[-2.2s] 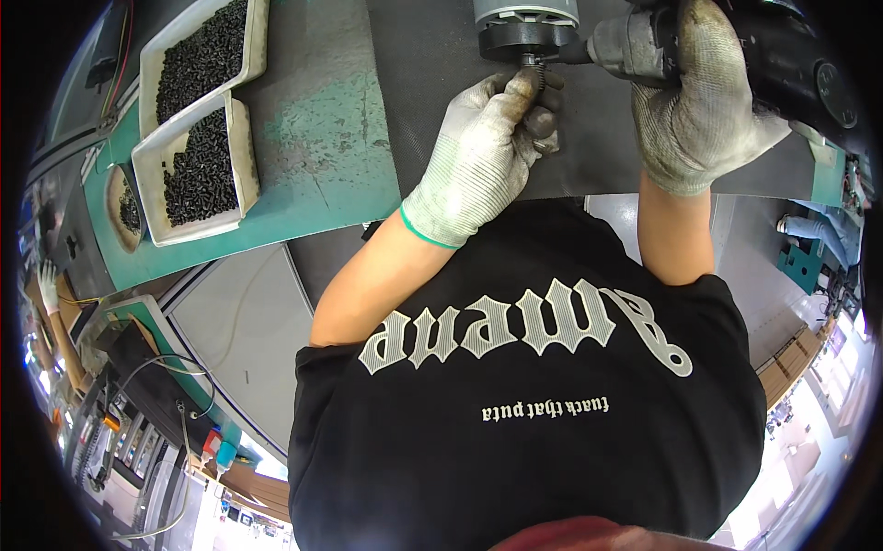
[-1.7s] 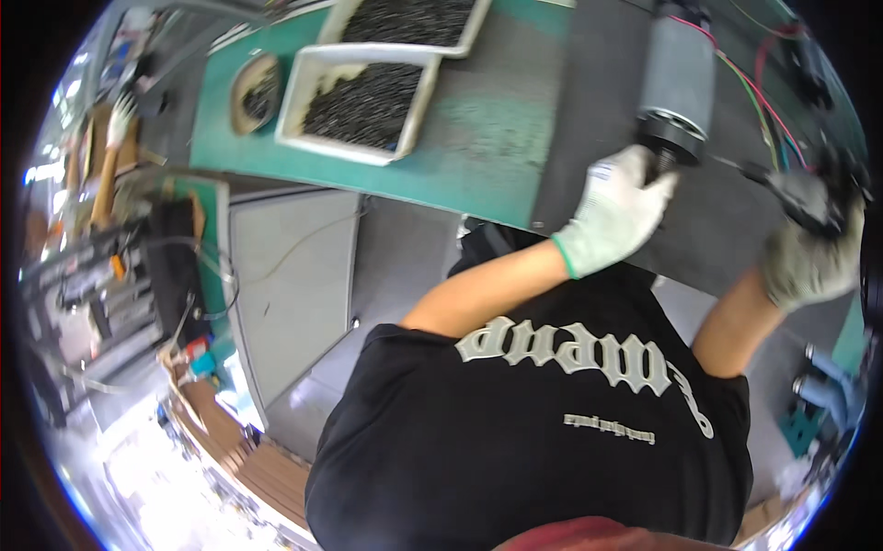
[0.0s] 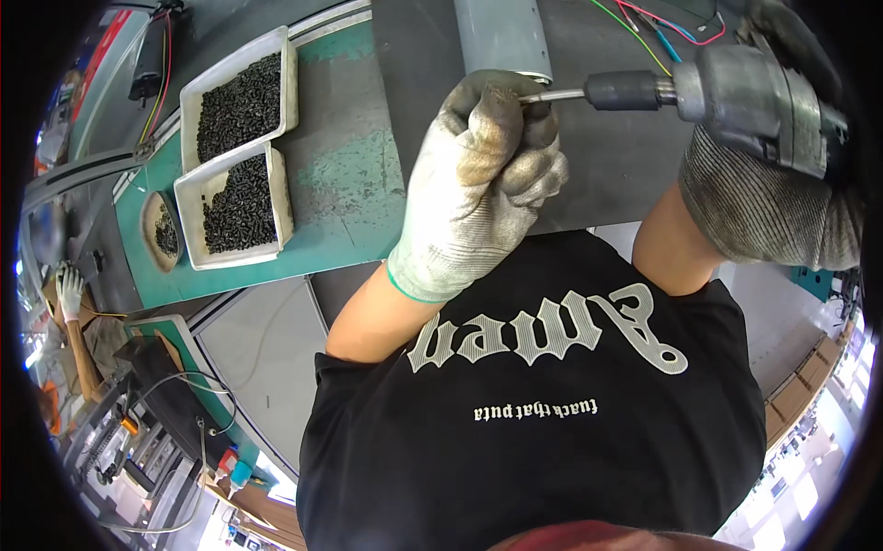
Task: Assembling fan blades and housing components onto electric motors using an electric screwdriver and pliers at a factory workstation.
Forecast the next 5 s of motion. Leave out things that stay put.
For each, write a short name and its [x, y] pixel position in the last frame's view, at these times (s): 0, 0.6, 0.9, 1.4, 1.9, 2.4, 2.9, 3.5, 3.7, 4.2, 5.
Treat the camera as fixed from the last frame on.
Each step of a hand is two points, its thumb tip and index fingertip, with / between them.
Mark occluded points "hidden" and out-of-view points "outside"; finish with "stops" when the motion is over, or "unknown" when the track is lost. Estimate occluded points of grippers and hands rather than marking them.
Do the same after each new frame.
black and grey power screwdriver: [786, 113] [728, 125] [673, 106] [641, 87] [598, 90] [772, 107] hidden hidden hidden hidden hidden
blue-handled pliers: [651, 21] [651, 21] [651, 21] [651, 21] [651, 21] [651, 21] [665, 21] [726, 68] [720, 68] [715, 65] [713, 67]
grey electric motor with fan: [502, 30] [502, 30] [502, 30] [504, 81] [518, 89] [522, 52] [520, 53] [530, 33] stops
left hand: [472, 93]/[531, 89] [540, 132]/[535, 153] [514, 137]/[541, 175] [526, 135]/[536, 131] [532, 130]/[542, 129] [539, 135]/[533, 139] [526, 148]/[503, 130] [155, 227]/[152, 227] [161, 215]/[156, 215] [151, 226]/[149, 225] [148, 229]/[146, 220]
right hand: [812, 113]/[803, 68] [796, 111]/[789, 77] [732, 101]/[720, 43] [672, 40]/[678, 3] [595, 50]/[612, 7] [818, 104]/[798, 55] [666, 48]/[660, 16] [717, 76]/[716, 65] [714, 80]/[712, 69] [709, 75]/[708, 67] [706, 75]/[705, 67]

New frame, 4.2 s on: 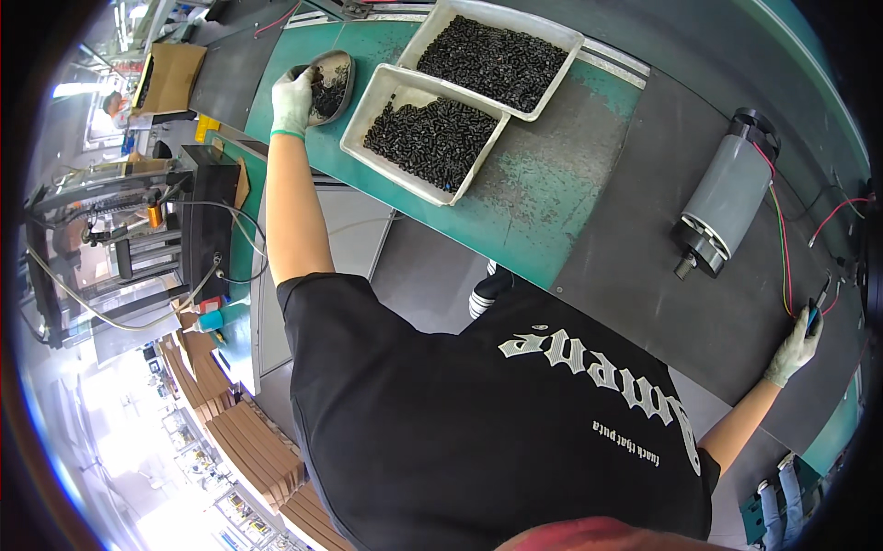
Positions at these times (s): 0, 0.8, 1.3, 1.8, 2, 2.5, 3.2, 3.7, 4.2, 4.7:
blue-handled pliers: [817, 307] [815, 308] [816, 312] [804, 324] [803, 324] [804, 298] [838, 393] [820, 409] [830, 319] [820, 296]
grey electric motor with fan: [727, 193] [727, 193] [727, 193] hidden hidden hidden [787, 263] [797, 380] [809, 392] [806, 266]
left hand: [316, 71]/[313, 69] [315, 72]/[319, 63] [313, 72]/[320, 62] [771, 259]/[785, 237] [778, 251]/[790, 220] [787, 233]/[795, 210] [784, 308]/[806, 177] [711, 389]/[793, 326] [695, 378]/[782, 313] [742, 333]/[809, 250]
right hand: [808, 312]/[811, 304] [806, 311]/[810, 303] [808, 315]/[814, 310] [791, 326]/[825, 281] [792, 338]/[825, 288] [803, 305]/[823, 263] [808, 381]/[826, 320] [798, 414]/[830, 337] [808, 312]/[834, 279] [731, 243]/[729, 205]

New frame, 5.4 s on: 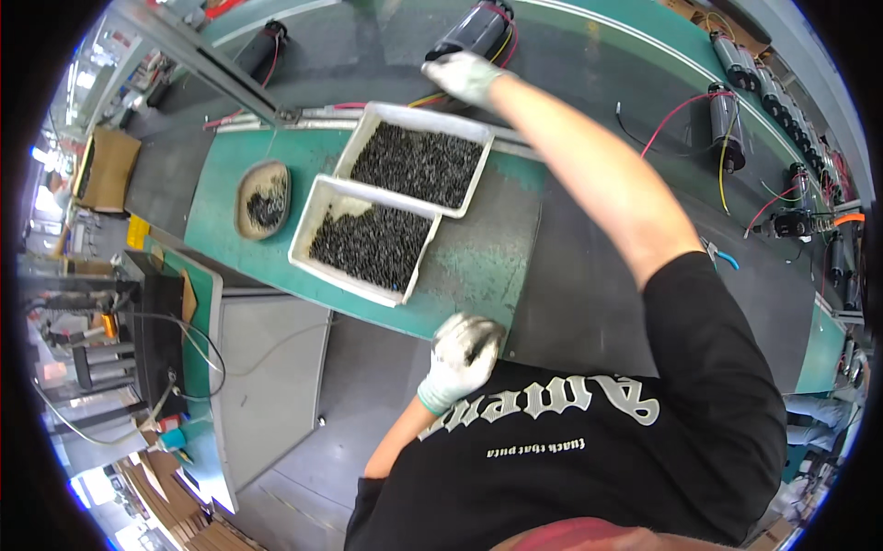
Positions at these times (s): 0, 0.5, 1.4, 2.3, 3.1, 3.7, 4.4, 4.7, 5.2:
black and grey power screwdriver: [792, 223] [792, 223] [792, 223] [792, 223] [792, 226] [776, 354] [722, 341] [723, 326] [712, 303]
grey electric motor with fan: [472, 36] [405, 57] [476, 36] [646, 231] [646, 231] [646, 231] [646, 231] [636, 265] [633, 262]
left hand: [487, 338]/[492, 334] [467, 342]/[468, 332] [501, 331]/[499, 326] [410, 135]/[396, 123] [387, 135]/[376, 129] [639, 261]/[665, 284] [638, 312]/[625, 343] [616, 290]/[628, 287] [607, 295]/[623, 297]
right hand: [428, 72]/[436, 75] [388, 32]/[393, 36] [468, 63]/[482, 71] [638, 335]/[625, 331] [769, 214]/[770, 199] [779, 339]/[783, 279] [746, 320]/[746, 273] [754, 303]/[754, 268] [743, 271]/[749, 243]

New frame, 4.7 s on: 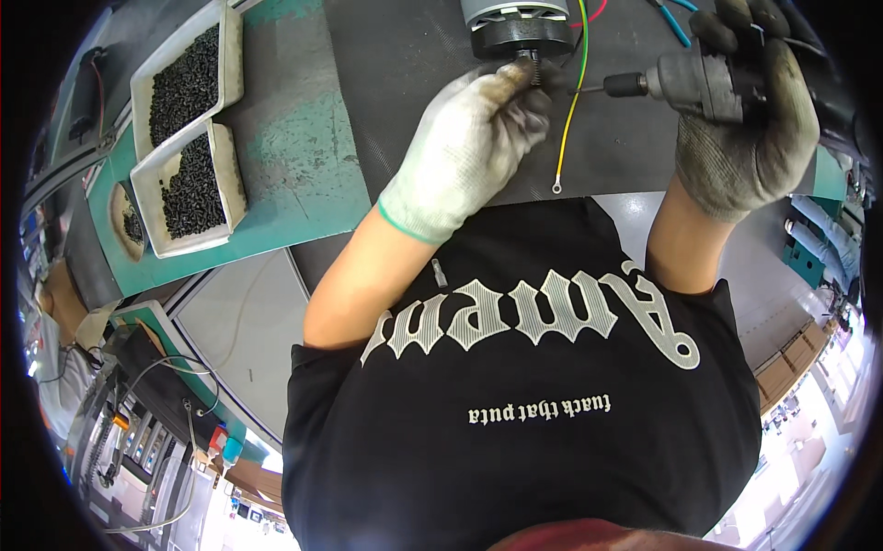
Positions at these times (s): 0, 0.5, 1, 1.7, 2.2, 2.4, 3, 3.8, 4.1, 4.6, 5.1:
black and grey power screwdriver: [756, 94] [704, 27] [697, 26] [679, 24] [762, 70] [766, 103] [761, 97] [808, 134] [843, 189] [819, 157] [750, 131]
grey electric motor with fan: [516, 17] [511, 14] [520, 16] [530, 22] outside stops
left hand: [514, 68]/[536, 59] [503, 79]/[530, 74] [512, 78]/[544, 78] [521, 66]/[552, 75] [527, 106]/[520, 90] [191, 164]/[181, 162] [159, 187]/[155, 173] [418, 126]/[450, 94] [547, 95]/[574, 57] [561, 98]/[572, 68] [545, 107]/[564, 114]

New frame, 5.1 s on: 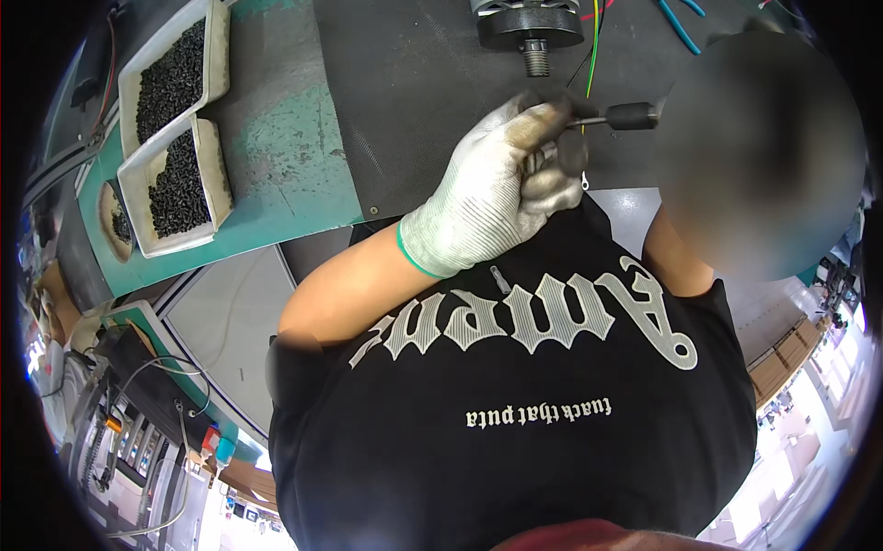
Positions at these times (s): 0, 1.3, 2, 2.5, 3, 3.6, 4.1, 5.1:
black and grey power screwdriver: [766, 127] [723, 51] [762, 55] [807, 57] hidden hidden hidden hidden
blue-handled pliers: [679, 17] [679, 17] [679, 17] [679, 17] [719, 15] [715, 14] [707, 8] outside
grey electric motor with fan: [527, 17] [540, 15] outside outside outside stops
left hand: [541, 99]/[561, 107] [553, 74]/[556, 71] [566, 71]/[562, 82] [589, 72]/[579, 69] [143, 205]/[135, 200] [122, 206]/[119, 209] [115, 213]/[115, 214] unknown

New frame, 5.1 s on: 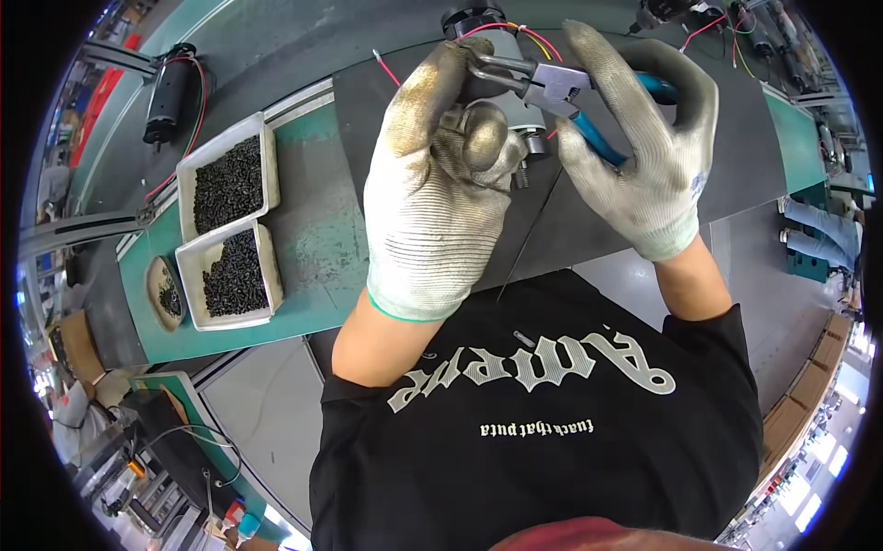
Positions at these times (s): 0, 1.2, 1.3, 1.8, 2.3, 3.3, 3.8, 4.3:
blue-handled pliers: [573, 94] [554, 79] [561, 82] [571, 88] [591, 15] [702, 156] [669, 84] [637, 87]
grey electric motor with fan: [508, 96] [508, 96] [508, 96] [508, 96] [487, 81] [567, 165] [543, 190] [551, 93]
left hand: [418, 64]/[468, 48] [427, 58]/[463, 40] [429, 58]/[463, 40] [441, 56]/[476, 42] outside [601, 252]/[605, 110] [582, 273]/[600, 158] [521, 208]/[506, 128]
right hand: [577, 122]/[576, 43] [581, 115]/[580, 25] [581, 118]/[581, 26] [584, 116]/[588, 26] [583, 33]/[588, 5] [706, 147]/[679, 83] [654, 100]/[653, 37] [523, 117]/[529, 72]

